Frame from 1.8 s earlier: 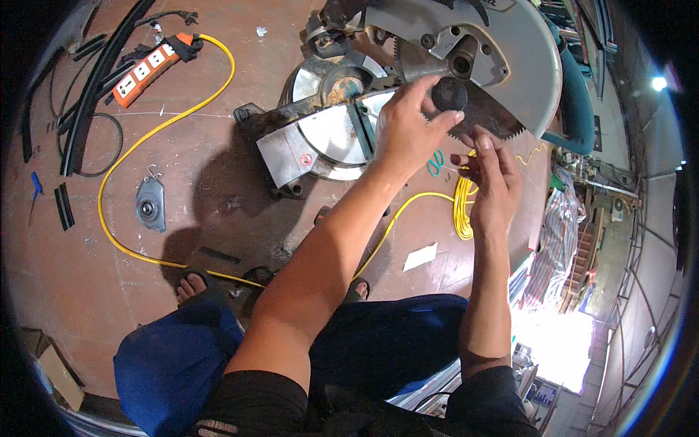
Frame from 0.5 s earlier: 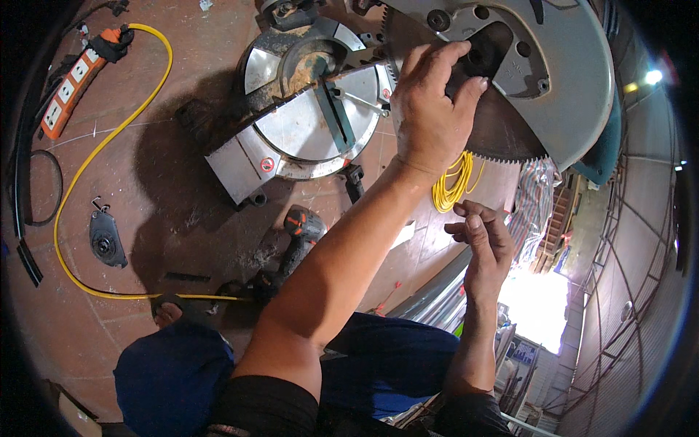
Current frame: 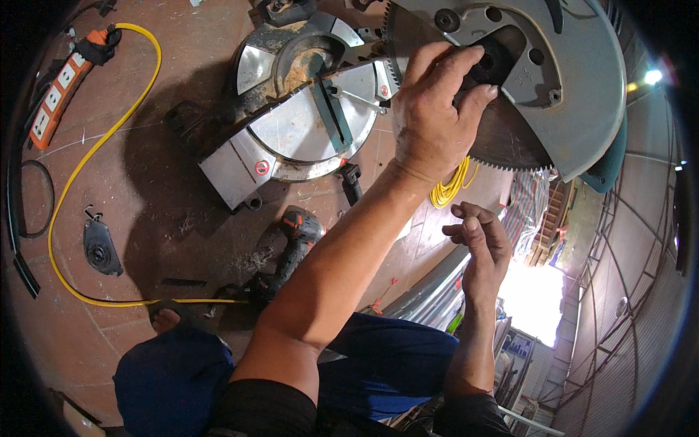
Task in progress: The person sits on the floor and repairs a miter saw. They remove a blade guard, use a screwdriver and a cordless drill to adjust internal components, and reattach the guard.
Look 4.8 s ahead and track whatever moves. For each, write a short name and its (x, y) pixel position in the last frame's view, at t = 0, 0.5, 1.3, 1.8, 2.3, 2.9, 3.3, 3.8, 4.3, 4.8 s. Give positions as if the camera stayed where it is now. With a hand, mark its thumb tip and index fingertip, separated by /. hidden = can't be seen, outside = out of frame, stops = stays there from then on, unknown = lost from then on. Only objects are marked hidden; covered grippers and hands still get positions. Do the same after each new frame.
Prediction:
small dark arbor bolt: hidden hidden hidden hidden hidden hidden hidden (444, 209) (448, 150) (463, 142)
left hand: (487, 92)/(479, 53) (489, 93)/(482, 50) (482, 83)/(485, 50) (483, 91)/(494, 44) (487, 80)/(492, 44) (492, 85)/(498, 43) (480, 81)/(492, 44) (481, 88)/(468, 54) (472, 101)/(452, 86) (454, 136)/(450, 118)
right hand: (471, 217)/(463, 209) (468, 219)/(461, 209) (466, 223)/(460, 212) (469, 225)/(462, 211) (468, 229)/(463, 214) (465, 230)/(460, 215) (463, 228)/(458, 213) (453, 221)/(448, 203) (435, 181)/(442, 151) (483, 151)/(473, 144)

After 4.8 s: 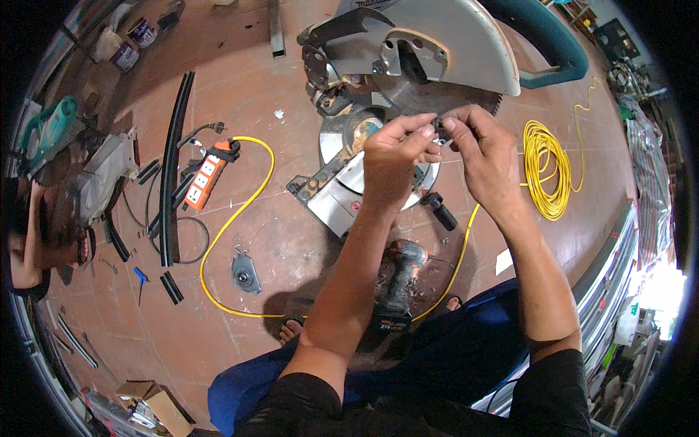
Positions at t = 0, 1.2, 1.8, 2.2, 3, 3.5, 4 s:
small dark arbor bolt: (441, 129) (402, 79) (399, 75) (392, 66) hidden hidden hidden
left hand: (428, 128)/(431, 120) (395, 70)/(396, 73) (404, 72)/(399, 72) (402, 61)/(397, 83) (407, 72)/(399, 77) (409, 63)/(402, 79) (409, 63)/(407, 80)
right hand: (451, 125)/(450, 126) (502, 160)/(498, 155) (498, 169)/(495, 164) (491, 169)/(488, 162) (490, 174)/(484, 161) (488, 165)/(482, 161) (485, 164)/(478, 160)

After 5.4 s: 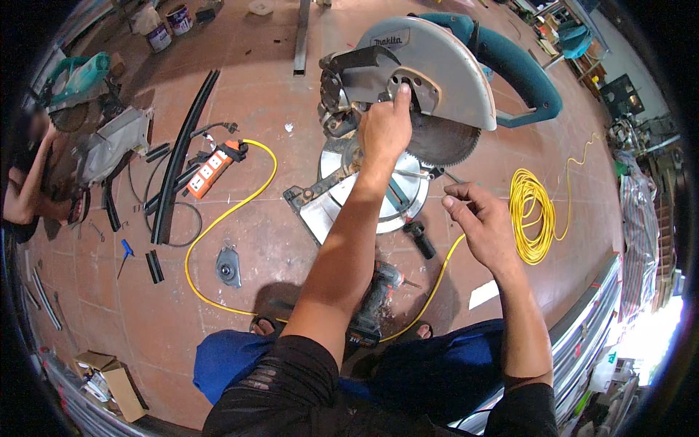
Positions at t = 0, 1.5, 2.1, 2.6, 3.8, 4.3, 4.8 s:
left hand: (406, 96)/(408, 120) (408, 97)/(394, 96) (323, 105)/(317, 111) (409, 108)/(390, 105) (412, 97)/(409, 114) (412, 97)/(404, 105) (416, 104)/(410, 116)
right hand: (449, 203)/(451, 195) (453, 200)/(453, 193) (438, 199)/(438, 190) (443, 208)/(445, 198) (437, 203)/(439, 198) (436, 205)/(440, 201) (433, 209)/(437, 201)

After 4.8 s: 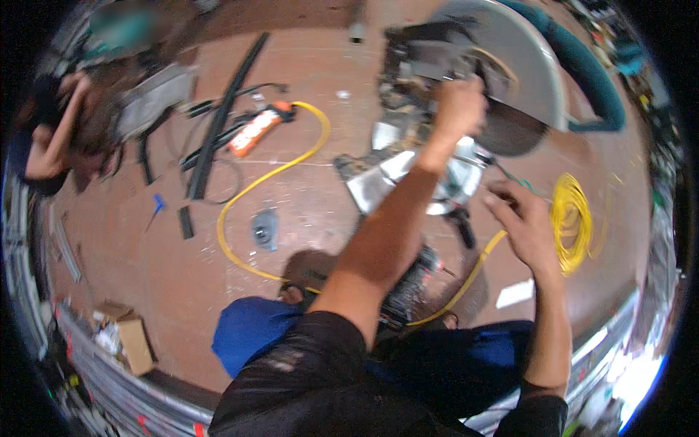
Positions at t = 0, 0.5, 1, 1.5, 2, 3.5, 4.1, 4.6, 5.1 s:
left hand: (483, 89)/(474, 100) (478, 81)/(468, 97) (478, 87)/(473, 90) (475, 92)/(470, 91) (480, 88)/(471, 82) (487, 87)/(475, 93) (482, 83)/(478, 95) (400, 80)/(395, 78) (318, 291)/(315, 289)
right hand: (490, 200)/(493, 192) (489, 205)/(494, 198) (489, 208)/(493, 200) (490, 210)/(497, 202) (489, 209)/(496, 200) (495, 211)/(498, 199) (488, 203)/(491, 195) (461, 235)/(473, 240) (421, 277)/(436, 276)

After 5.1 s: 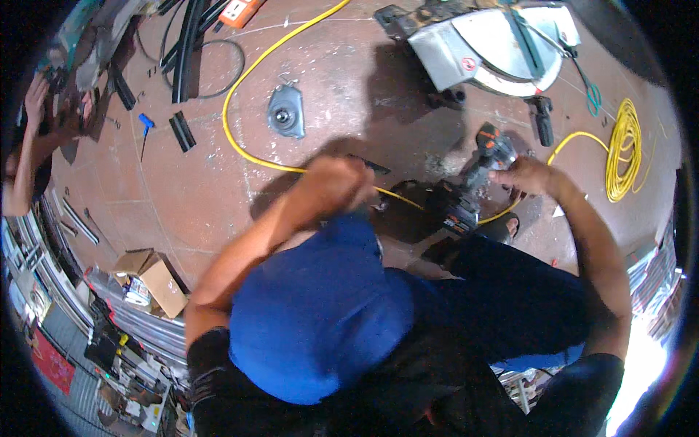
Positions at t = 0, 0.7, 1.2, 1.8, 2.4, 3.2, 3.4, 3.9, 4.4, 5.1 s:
gray and orange cordless drill: (476, 175) (444, 159) (368, 96) (365, 110) (347, 106) (337, 94) stops
metal wrench: (378, 210) hidden hidden hidden hidden (558, 94) (529, 64) outside outside (597, 18)
left hand: (368, 187)/(363, 183) (423, 207)/(419, 183) (201, 130)/(206, 138) (227, 133)/(231, 135) (351, 90)/(355, 100) (558, 101)/(539, 96) (537, 72)/(529, 93) outside (556, 0)/(573, 27) (589, 7)/(598, 47)
right hand: (492, 171)/(503, 170) (429, 183)/(435, 163) (361, 110)/(371, 81) (559, 182)/(565, 178) (546, 191)/(550, 192) (576, 88)/(569, 86) (609, 83)/(601, 77) unknown

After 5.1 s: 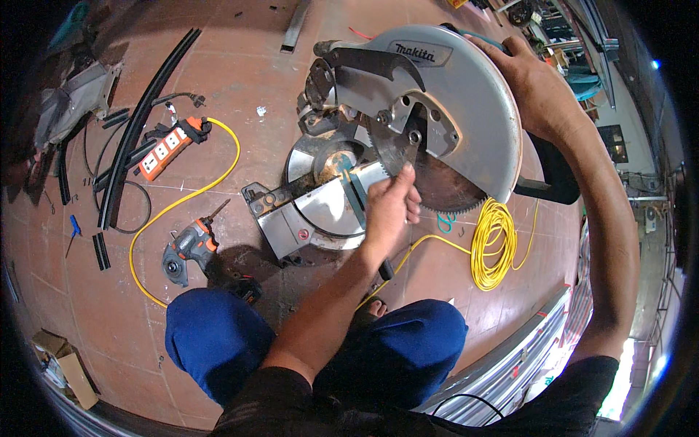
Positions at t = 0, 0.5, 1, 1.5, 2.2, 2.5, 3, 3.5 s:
metal wrench: (410, 170) (439, 186) (391, 159) (393, 154) (393, 149) (399, 160) (406, 171) (378, 145)
left hand: (404, 162)/(412, 195) (424, 170)/(454, 197) (391, 156)/(396, 189) (392, 151)/(374, 171) (391, 147)/(384, 172) (394, 154)/(397, 188) (399, 167)/(412, 205) (382, 147)/(365, 170)

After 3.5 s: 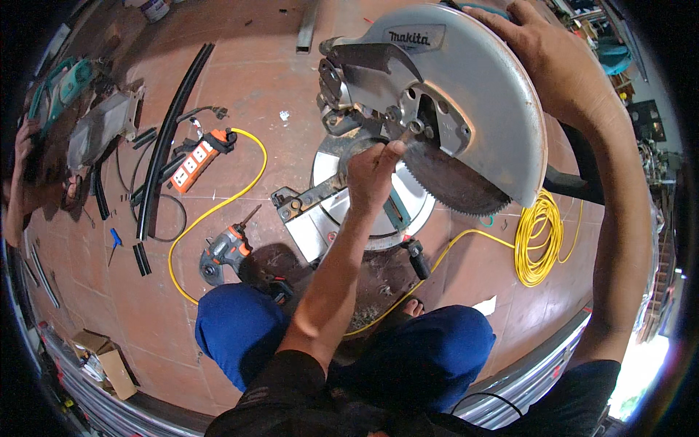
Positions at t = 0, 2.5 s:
metal wrench: (399, 141) (417, 154)
left hand: (401, 143)/(390, 169) (419, 149)/(422, 173)

